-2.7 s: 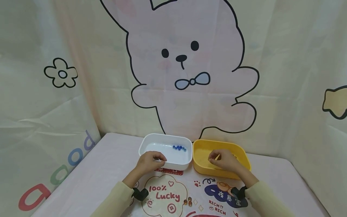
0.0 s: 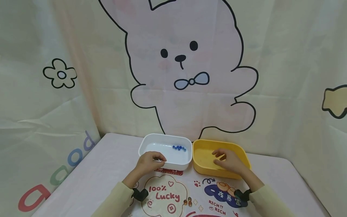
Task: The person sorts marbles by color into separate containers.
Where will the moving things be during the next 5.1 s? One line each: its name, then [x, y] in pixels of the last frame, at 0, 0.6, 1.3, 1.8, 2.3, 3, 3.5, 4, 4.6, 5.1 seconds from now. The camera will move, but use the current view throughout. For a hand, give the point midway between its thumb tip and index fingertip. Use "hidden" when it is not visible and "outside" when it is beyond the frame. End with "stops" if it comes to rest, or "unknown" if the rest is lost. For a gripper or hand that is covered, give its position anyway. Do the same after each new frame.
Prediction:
amber glass marble: [189, 199] [189, 199] [189, 199] [189, 199] [189, 198] [189, 199] [189, 199] [189, 196] [195, 180] [200, 166]
right hand: [216, 159] [208, 168] [194, 189] [191, 200] [191, 202] [190, 203] [191, 202] [192, 198] [196, 182] [201, 169]

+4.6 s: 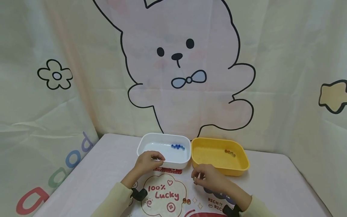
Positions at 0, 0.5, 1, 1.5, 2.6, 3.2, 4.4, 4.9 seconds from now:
amber glass marble: [194, 179] [199, 164] [204, 154] [209, 150] [214, 152] [212, 155] [212, 155] [217, 151]
right hand: [195, 181] [200, 167] [207, 156] [212, 152] [216, 153] [215, 156] [214, 156] [216, 152]

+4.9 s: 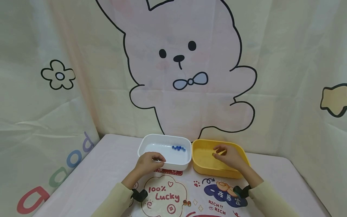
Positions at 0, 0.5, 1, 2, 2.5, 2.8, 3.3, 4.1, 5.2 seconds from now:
amber glass marble: [189, 203] [189, 203] [189, 203] [189, 202] [189, 202] [190, 197] [196, 180] [209, 156] [213, 157]
right hand: [217, 154] [212, 166] [197, 191] [190, 206] [191, 207] [193, 200] [197, 182] [211, 158] [216, 159]

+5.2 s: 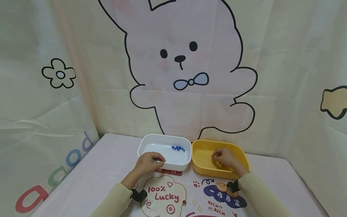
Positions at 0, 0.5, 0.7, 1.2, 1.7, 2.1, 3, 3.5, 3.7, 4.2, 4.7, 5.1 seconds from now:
amber glass marble: [213, 158] [214, 159] [213, 158] [216, 157] [219, 155] [222, 154] [222, 154] [222, 154] [222, 154] [222, 154] hidden hidden
amber glass marble: [184, 202] [184, 202] [184, 202] [184, 202] [184, 202] [184, 202] [184, 202] [184, 202] [184, 201] [189, 188] [206, 159] [211, 153]
right hand: [215, 160] [216, 161] [216, 161] [216, 159] [212, 162] [202, 173] [184, 205] [185, 207] [185, 207] [191, 191] [208, 162] [213, 155]

